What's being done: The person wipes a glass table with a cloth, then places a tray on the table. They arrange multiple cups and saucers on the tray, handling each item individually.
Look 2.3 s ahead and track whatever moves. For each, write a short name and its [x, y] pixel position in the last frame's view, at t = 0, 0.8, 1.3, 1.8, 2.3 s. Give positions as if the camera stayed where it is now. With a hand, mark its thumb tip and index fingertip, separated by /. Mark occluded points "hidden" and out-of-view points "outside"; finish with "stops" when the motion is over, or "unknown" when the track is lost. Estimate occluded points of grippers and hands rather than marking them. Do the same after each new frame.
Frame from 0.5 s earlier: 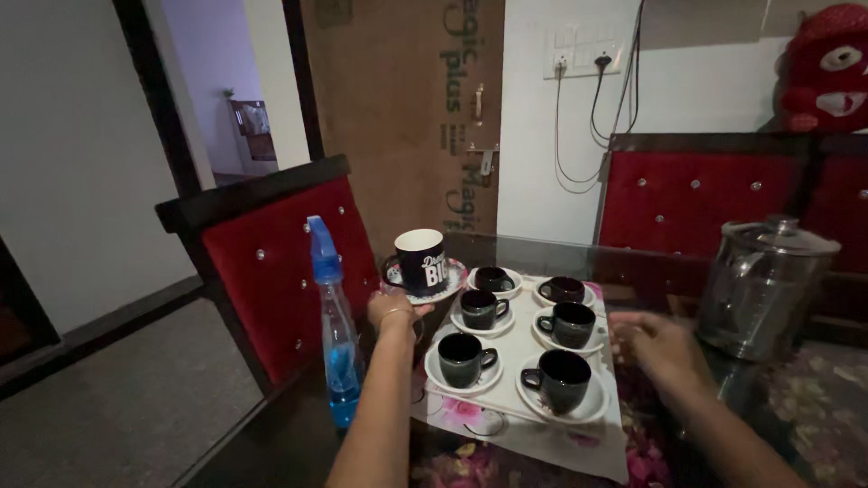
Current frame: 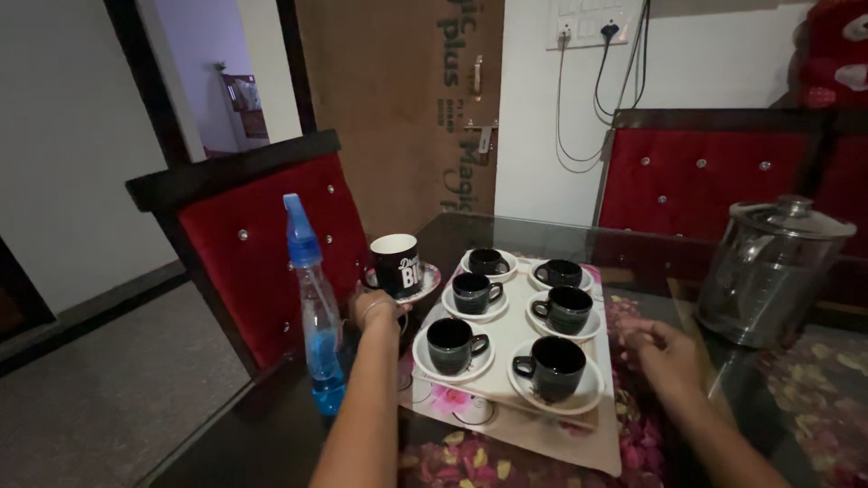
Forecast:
black lettered mug with saucer: [399, 271] [410, 283] [406, 283] [412, 300] [412, 300]
left hand: [400, 289]/[386, 294] [396, 300]/[393, 313] [390, 305]/[379, 309] [489, 322]/[482, 296] [618, 408]/[622, 379]
right hand: [629, 334]/[622, 327] [618, 339]/[611, 334] [619, 351]/[611, 345] [654, 388]/[646, 379] [696, 443]/[687, 426]

